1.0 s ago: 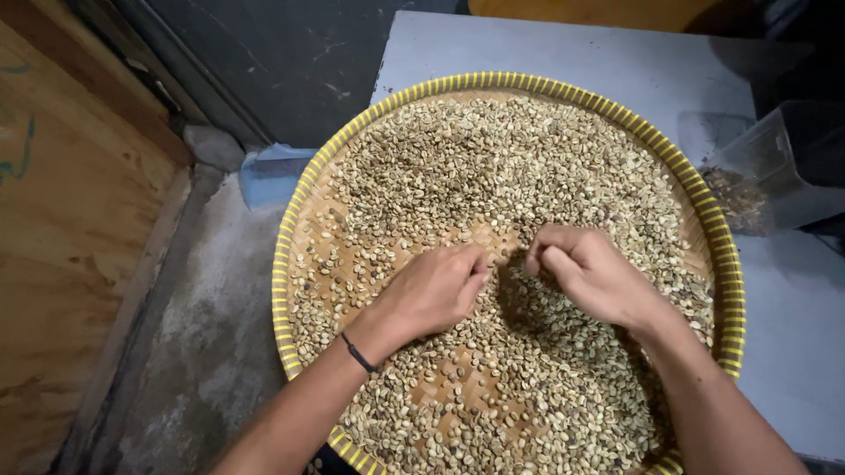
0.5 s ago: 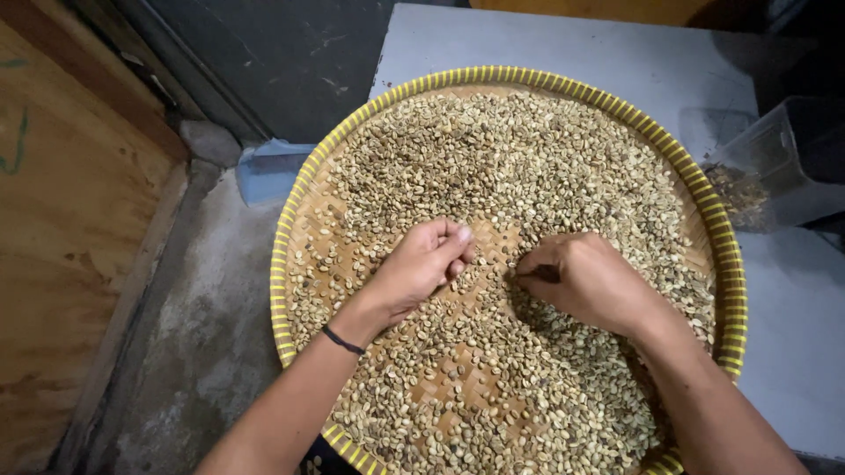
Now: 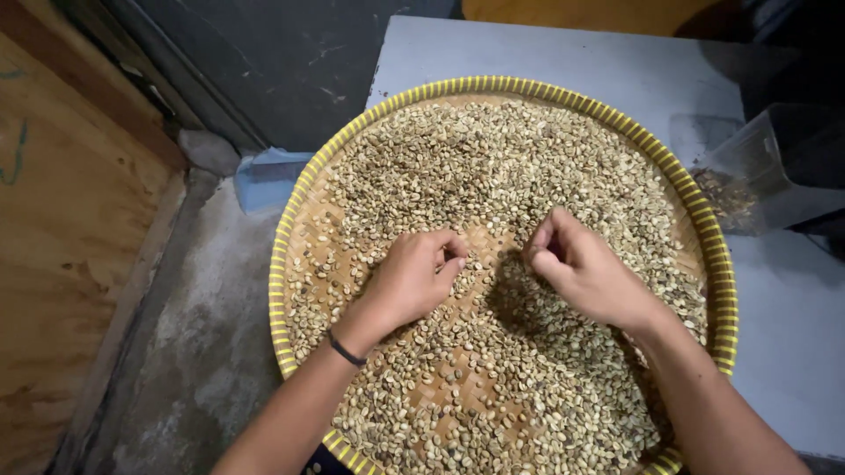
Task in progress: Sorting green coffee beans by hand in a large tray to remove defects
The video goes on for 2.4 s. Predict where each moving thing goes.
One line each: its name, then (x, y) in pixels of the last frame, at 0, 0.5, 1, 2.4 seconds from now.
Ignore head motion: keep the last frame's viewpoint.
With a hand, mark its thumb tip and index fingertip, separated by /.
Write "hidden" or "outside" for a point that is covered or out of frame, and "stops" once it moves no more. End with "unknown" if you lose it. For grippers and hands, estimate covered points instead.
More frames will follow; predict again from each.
left hand: (458, 269)/(464, 268) (461, 279)/(459, 284) (474, 268)/(471, 274) (466, 237)/(472, 243)
right hand: (540, 268)/(536, 260) (513, 258)/(504, 257) (516, 263)/(519, 260) (532, 296)/(522, 286)

